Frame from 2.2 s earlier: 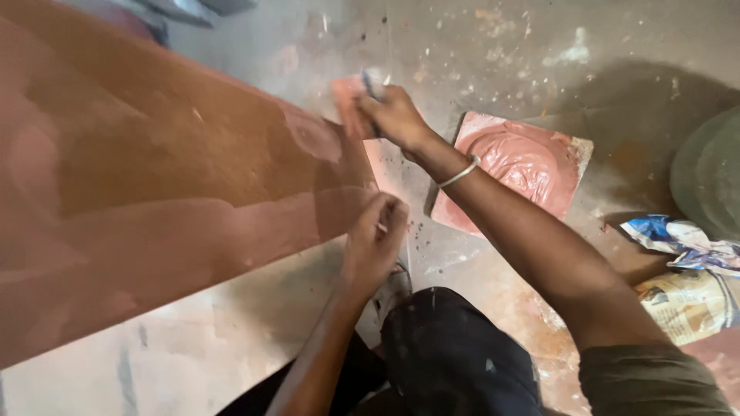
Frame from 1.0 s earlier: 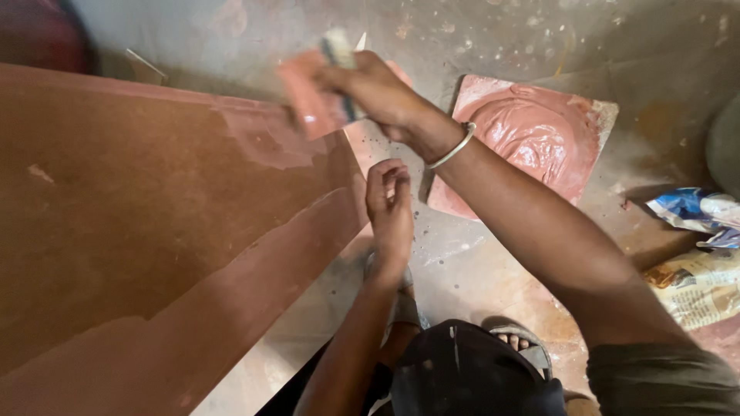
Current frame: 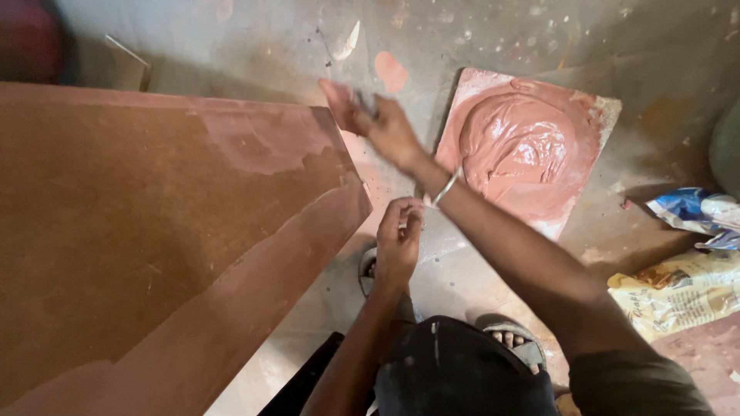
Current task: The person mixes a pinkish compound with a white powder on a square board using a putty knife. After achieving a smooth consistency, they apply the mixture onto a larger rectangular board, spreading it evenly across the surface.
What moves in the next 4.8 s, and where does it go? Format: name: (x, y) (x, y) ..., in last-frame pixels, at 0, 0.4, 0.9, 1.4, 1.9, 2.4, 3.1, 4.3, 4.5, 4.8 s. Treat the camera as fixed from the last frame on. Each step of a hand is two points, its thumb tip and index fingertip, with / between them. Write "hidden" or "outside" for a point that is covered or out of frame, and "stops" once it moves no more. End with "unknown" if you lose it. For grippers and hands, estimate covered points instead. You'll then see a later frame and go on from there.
putty knife with dark blue grip: (346, 105) (355, 123) (369, 122) (358, 111) (380, 121) (298, 119) (216, 265) hidden hidden hidden
left hand: (418, 215)/(420, 207) (417, 215)/(418, 209) (418, 212)/(418, 204) (421, 218)/(421, 212) (420, 215)/(419, 206) (414, 228)/(411, 217) (401, 241)/(392, 222) outside outside outside
right hand: (348, 103)/(345, 103) (366, 139)/(347, 115) (381, 134)/(361, 120) (384, 128)/(361, 102) (382, 120)/(381, 121) (281, 94)/(291, 107) (258, 284)/(216, 251) unknown

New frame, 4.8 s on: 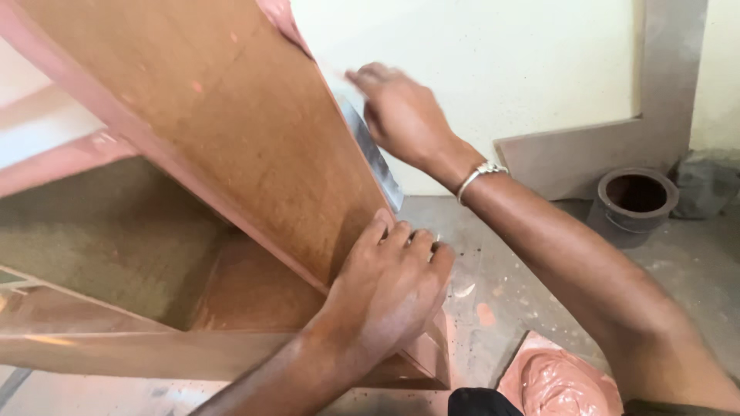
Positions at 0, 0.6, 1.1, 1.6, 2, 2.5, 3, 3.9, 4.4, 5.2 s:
putty knife with dark blue grip: (360, 88) (355, 127) outside (264, 2) (307, 50) (353, 101) (347, 55) (361, 149) (388, 164) (396, 101)
left hand: (436, 280)/(426, 269) (402, 264)/(395, 257) (414, 257)/(406, 247) (428, 260)/(410, 256) (433, 266)/(421, 254) (427, 275)/(426, 258) (438, 288)/(429, 267) (443, 314)/(440, 284) (446, 311)/(451, 283) (465, 322)/(470, 301)
right hand: (370, 96)/(336, 53) (376, 125)/(329, 124) (318, 5)/outside (292, 29)/outside outside (381, 110)/(325, 84) (360, 72)/(325, 34) (382, 155)/(354, 119) (408, 162)/(372, 149) (408, 116)/(386, 84)

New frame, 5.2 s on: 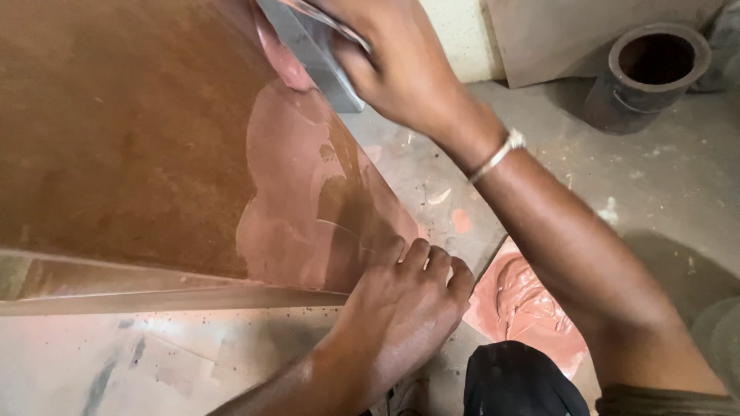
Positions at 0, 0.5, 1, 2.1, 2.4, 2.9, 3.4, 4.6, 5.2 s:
putty knife with dark blue grip: (324, 18) (375, 146) (336, 76) (511, 253) (500, 308) (493, 290) (502, 315) (202, 199) outside
left hand: (437, 301)/(441, 275) (441, 311)/(444, 281) (442, 306)/(441, 284) (463, 270)/(462, 263) (465, 279)/(462, 273) (464, 293)/(458, 285) (477, 290)/(473, 286) (458, 384)/(444, 341) unknown
right hand: (344, 42)/outside (398, 153)/(352, 130) (373, 100)/(326, 57) (533, 273)/(519, 253) (506, 318)/(497, 301) (504, 306)/(495, 291) (511, 332)/(504, 320) (225, 250)/(162, 149) outside

